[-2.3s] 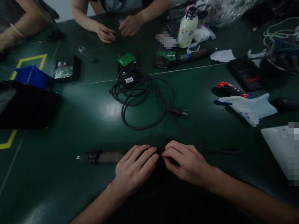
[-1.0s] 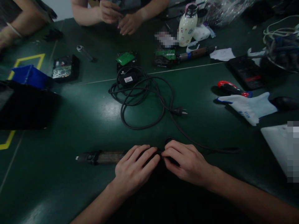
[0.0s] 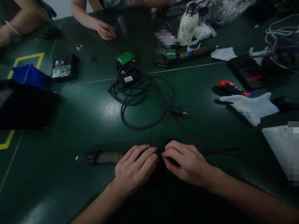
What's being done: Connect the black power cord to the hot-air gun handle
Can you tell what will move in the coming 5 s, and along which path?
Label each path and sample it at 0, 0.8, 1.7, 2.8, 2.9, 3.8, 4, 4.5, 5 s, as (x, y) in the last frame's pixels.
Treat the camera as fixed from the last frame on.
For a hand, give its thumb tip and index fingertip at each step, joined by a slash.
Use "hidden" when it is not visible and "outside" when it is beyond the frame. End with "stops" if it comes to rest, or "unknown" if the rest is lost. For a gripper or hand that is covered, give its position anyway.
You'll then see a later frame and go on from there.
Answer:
black and brown hot-air gun handle: (116, 157) (116, 158) (116, 158) (116, 158) (116, 157) (116, 158) (116, 157) (70, 148) hidden
black power cord: (164, 108) (164, 108) (165, 108) (164, 108) (164, 108) (165, 108) (165, 108) (153, 120) hidden
left hand: (153, 160)/(157, 156) (154, 160)/(158, 155) (155, 160)/(158, 156) (154, 161)/(159, 155) (154, 161)/(159, 155) (156, 158)/(161, 151) (153, 156)/(159, 151) (110, 132)/(107, 128) unknown
right hand: (167, 157)/(164, 157) (167, 157)/(164, 157) (166, 157)/(164, 157) (166, 157)/(164, 157) (166, 157)/(164, 157) (166, 157)/(163, 157) (166, 157)/(162, 154) (180, 180)/(173, 181) (178, 168)/(172, 171)

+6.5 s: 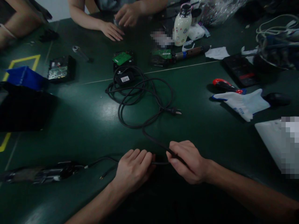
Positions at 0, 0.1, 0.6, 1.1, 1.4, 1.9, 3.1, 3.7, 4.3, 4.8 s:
black and brown hot-air gun handle: (41, 174) (41, 174) (41, 174) (41, 174) (41, 174) (64, 170) (106, 156) (106, 158) (105, 160) (105, 162)
black power cord: (156, 116) (157, 117) (158, 116) (158, 116) (158, 116) (158, 116) (161, 112) (162, 113) (162, 114) (162, 108)
left hand: (154, 159)/(150, 164) (153, 158)/(150, 163) (152, 161)/(150, 163) (154, 167)/(152, 166) (157, 171)/(152, 168) (152, 159)/(154, 156) (150, 166)/(155, 162) (149, 166)/(154, 162) (148, 162)/(155, 157) (148, 155)/(154, 150)
right hand: (172, 159)/(171, 163) (182, 152)/(179, 157) (158, 173)/(156, 164) (161, 180)/(150, 173) (158, 178)/(151, 175) (166, 160)/(158, 160) (172, 137)/(177, 114) (181, 148)/(168, 148) (176, 136)/(156, 128) (191, 130)/(193, 110)

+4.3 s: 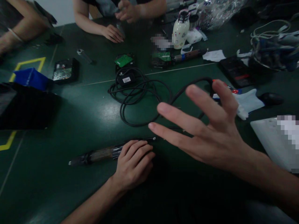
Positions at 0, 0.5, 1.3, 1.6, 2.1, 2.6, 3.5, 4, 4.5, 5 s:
black and brown hot-air gun handle: (109, 153) (108, 154) (107, 152) (105, 153) (105, 152) (105, 153) (105, 152) (105, 152) (102, 144) (104, 144)
black power cord: (161, 111) (161, 107) (161, 103) (160, 104) (155, 104) stops
left hand: (149, 158)/(155, 154) (149, 152)/(154, 148) (148, 154)/(152, 148) (149, 154)/(153, 148) (147, 149)/(149, 141) (148, 149)/(150, 141) (145, 148)/(148, 141) (145, 146)/(148, 142) (145, 142)/(145, 138) (144, 140)/(142, 133)
right hand: (174, 131)/(156, 123) (189, 128)/(191, 109) (190, 138)/(180, 131) (182, 145)/(177, 145) (162, 157)/(161, 159) (174, 141)/(169, 142) (160, 138)/(158, 137) (154, 139)/(151, 138) (155, 138)/(152, 137) (153, 138)/(150, 136)

